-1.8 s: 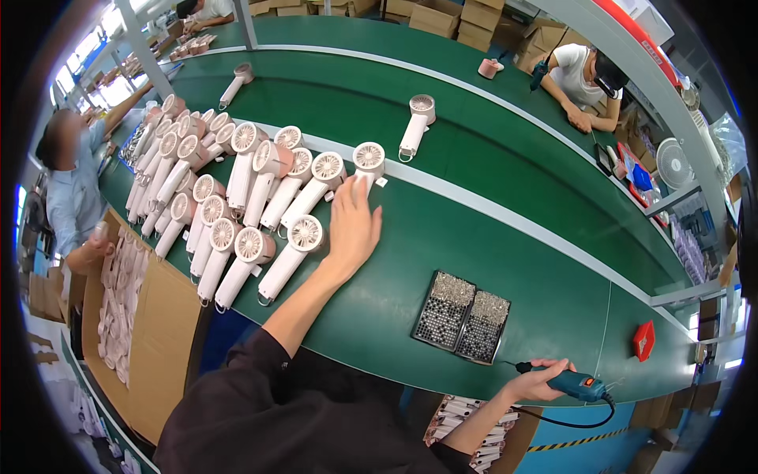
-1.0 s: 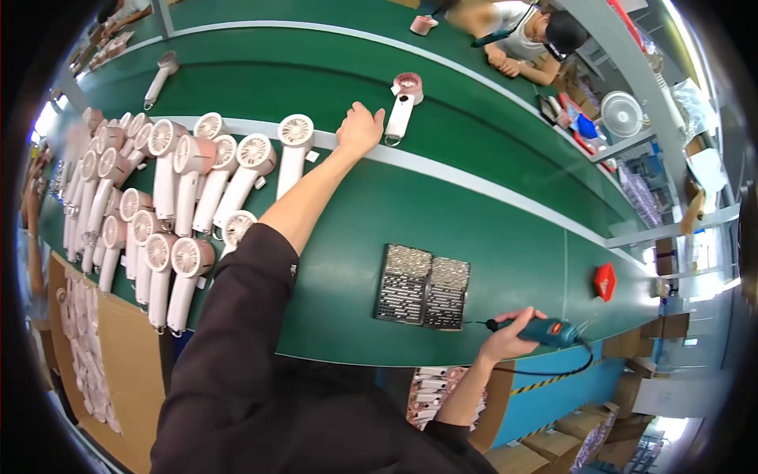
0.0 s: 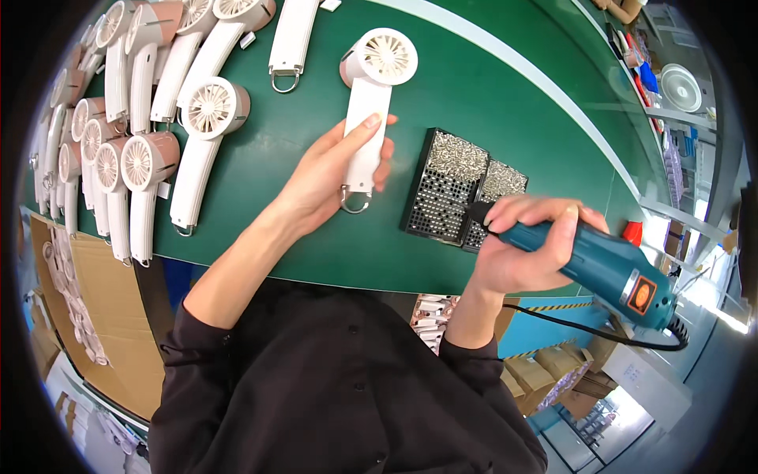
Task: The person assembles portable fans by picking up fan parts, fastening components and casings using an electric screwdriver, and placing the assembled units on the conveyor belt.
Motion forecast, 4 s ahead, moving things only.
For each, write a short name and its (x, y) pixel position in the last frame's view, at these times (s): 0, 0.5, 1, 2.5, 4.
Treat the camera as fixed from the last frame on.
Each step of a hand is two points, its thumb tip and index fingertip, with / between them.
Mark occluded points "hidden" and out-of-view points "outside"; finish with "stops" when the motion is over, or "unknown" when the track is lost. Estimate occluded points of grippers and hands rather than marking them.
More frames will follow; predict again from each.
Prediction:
teal electric screwdriver: (586, 258) (566, 213) (573, 249) (513, 223) (565, 245)
white and pink handheld fan: (371, 113) (390, 100) (391, 101) (396, 98) (348, 193)
left hand: (375, 119)/(396, 124) (410, 116)/(417, 114) (415, 124)/(416, 116) (419, 128)/(419, 119) (322, 235)/(342, 187)
right hand: (571, 212)/(593, 199) (540, 170)/(547, 160) (575, 213)/(589, 193) (514, 208)/(526, 162) (571, 202)/(590, 183)

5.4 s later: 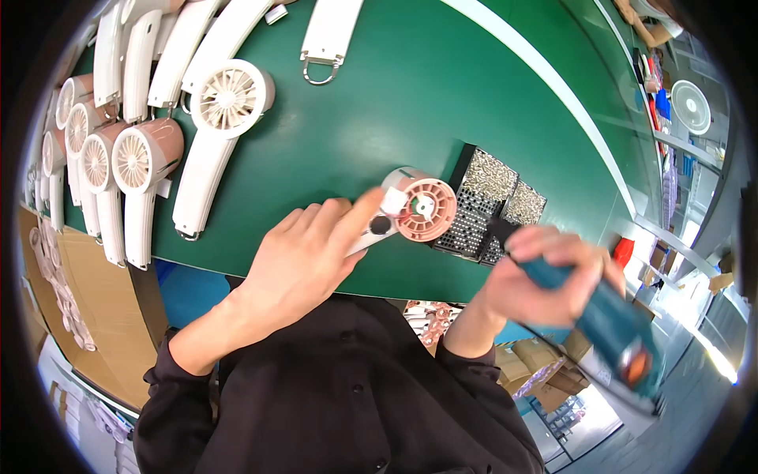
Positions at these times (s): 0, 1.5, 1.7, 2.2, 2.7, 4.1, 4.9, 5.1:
teal electric screwdriver: (589, 308) (579, 308) (582, 301) (583, 300) (578, 294) (571, 318) (537, 311) (537, 303)
left hand: (349, 248)/(385, 182) (356, 252)/(408, 221) (356, 252)/(405, 221) (359, 250)/(403, 220) (359, 252)/(403, 219) (362, 253)/(400, 209) (357, 252)/(402, 222) (358, 253)/(405, 214)
right hand: (590, 264)/(612, 254) (565, 257)/(597, 231) (571, 257)/(584, 245) (566, 254)/(585, 227) (581, 380)/(580, 238) (591, 399)/(632, 279) (513, 310)/(531, 231) (525, 311)/(527, 234)

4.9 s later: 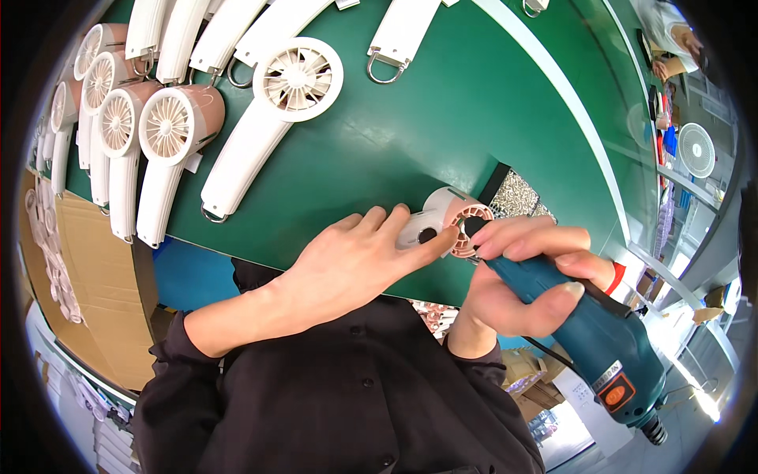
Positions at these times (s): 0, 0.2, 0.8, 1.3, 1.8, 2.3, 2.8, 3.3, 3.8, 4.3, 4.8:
teal electric screwdriver: (574, 320) (574, 314) (604, 325) (598, 310) (597, 304) (600, 341) (596, 326) (594, 310) (598, 304) (602, 370) (583, 306)
white and pink handheld fan: (429, 226) (428, 225) (432, 224) (430, 220) (430, 219) (435, 220) (436, 223) (431, 226) (434, 226) (418, 212) (520, 88)
left hand: (388, 252)/(437, 228) (389, 253)/(443, 222) (391, 246)/(442, 223) (390, 247)/(441, 223) (392, 247)/(442, 220) (392, 249)/(447, 221) (394, 250)/(446, 224) (387, 254)/(428, 209) (391, 249)/(414, 204) (385, 236)/(394, 195) (486, 110)/(483, 76)
right hand: (561, 318)/(572, 256) (568, 319)/(568, 258) (622, 306)/(630, 294) (609, 287)/(606, 282) (603, 273)/(601, 271) (622, 335)/(632, 318) (610, 300)/(617, 284) (586, 273)/(591, 263) (572, 251)/(585, 248) (615, 337)/(622, 332) (592, 288)/(589, 286)

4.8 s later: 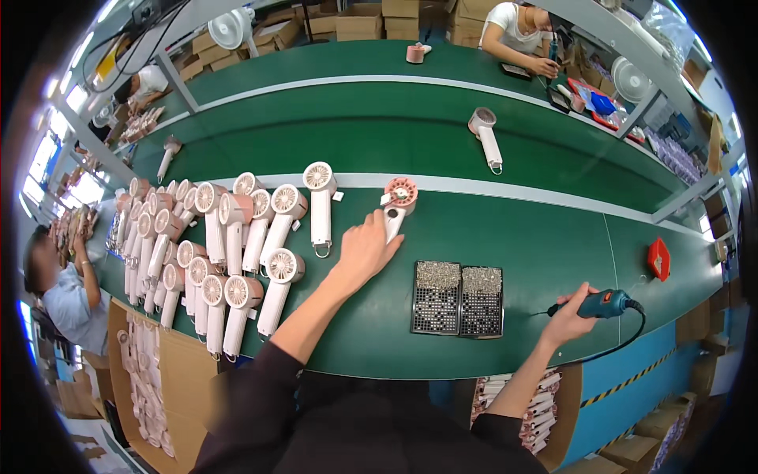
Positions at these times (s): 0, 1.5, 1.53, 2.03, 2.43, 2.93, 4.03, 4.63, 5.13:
teal electric screwdriver: (596, 306) (557, 279) (560, 278) (583, 287) (502, 272) (484, 269) (417, 297) (409, 304) (483, 299)
white and pink handheld fan: (394, 213) (474, 209) stops
white and pink handheld fan: (487, 137) (492, 136) (490, 135) (383, 250) (389, 258) (389, 255) (395, 255) (392, 252) (381, 256)
left hand: (398, 239)/(378, 222) (494, 131)/(487, 138) (494, 136)/(486, 142) (387, 265)/(390, 261) (396, 274)/(396, 265) (396, 272)/(397, 263) (399, 275)/(401, 266) (398, 271)/(399, 265) (387, 287)/(377, 271)
right hand: (588, 284)/(588, 285) (535, 259)/(555, 257) (538, 261)/(557, 261) (572, 258)/(582, 252) (477, 255)/(496, 243) (457, 253)/(478, 243) (418, 287)/(423, 264) (406, 302)/(415, 284) (482, 286)/(497, 260)

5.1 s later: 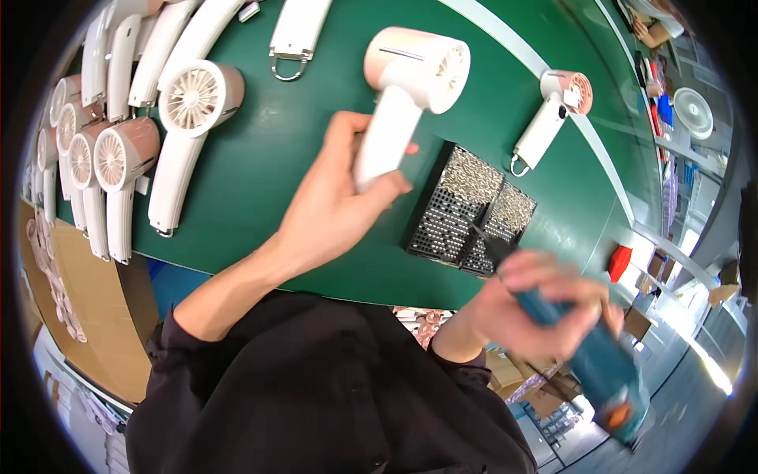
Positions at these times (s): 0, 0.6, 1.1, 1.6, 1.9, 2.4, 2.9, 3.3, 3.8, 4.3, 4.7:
teal electric screwdriver: (574, 338) (574, 287) (573, 344) (541, 345) (516, 342) (517, 342) (515, 359) (498, 382) (506, 366) (580, 327) (570, 297)
white and pink handheld fan: (399, 109) (356, 198) (365, 210) (369, 210) (369, 211) (370, 209) (362, 209) (358, 212) (374, 207) (364, 205) (362, 206)
left hand: (395, 172)/(383, 132) (317, 226)/(325, 178) (318, 239)/(385, 212) (320, 242)/(381, 214) (319, 243)/(382, 213) (319, 242)/(386, 211) (310, 244)/(378, 214) (309, 247)/(374, 215) (323, 241)/(385, 212) (312, 236)/(378, 207) (317, 235)/(378, 205)
right hand: (588, 325)/(615, 298) (557, 232)/(579, 228) (606, 348)/(634, 307) (554, 330)/(594, 285) (524, 317)/(558, 269) (511, 425)/(554, 280) (515, 440)/(522, 293) (439, 336)/(491, 302) (474, 325)/(506, 286) (597, 323)/(613, 295) (569, 260)/(584, 246)

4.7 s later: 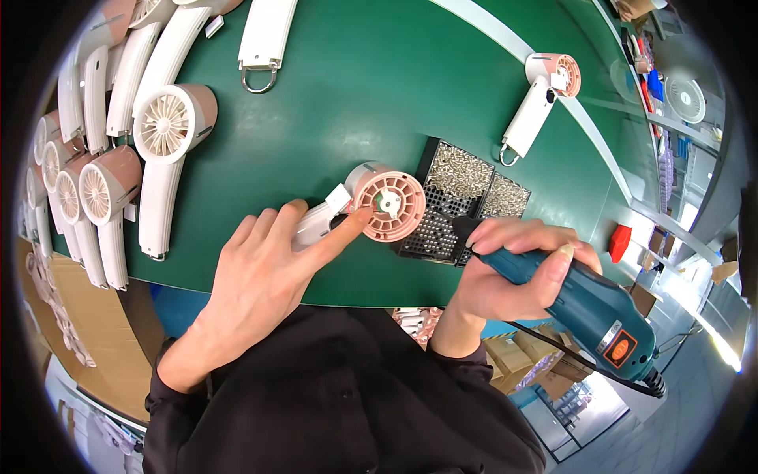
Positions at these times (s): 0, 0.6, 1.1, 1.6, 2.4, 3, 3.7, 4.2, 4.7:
teal electric screwdriver: (568, 294) (572, 328) (538, 347) (483, 331) (560, 387) (590, 297) (592, 290) (594, 290) (589, 295)
white and pink handheld fan: (347, 213) (352, 230) (352, 233) (356, 233) (356, 233) (340, 226) stops
left hand: (305, 246)/(362, 211) (304, 263)/(359, 232) (311, 266)/(367, 233) (314, 268)/(366, 235) (308, 266)/(366, 232) (310, 260)/(358, 223) stops
right hand: (565, 255)/(581, 238) (600, 319)/(611, 286) (599, 380)/(618, 315) (517, 320)/(527, 244) (590, 391)/(622, 342) (594, 264)/(598, 258) (590, 251)/(589, 250) (595, 258)/(573, 257) (592, 260)/(571, 261)

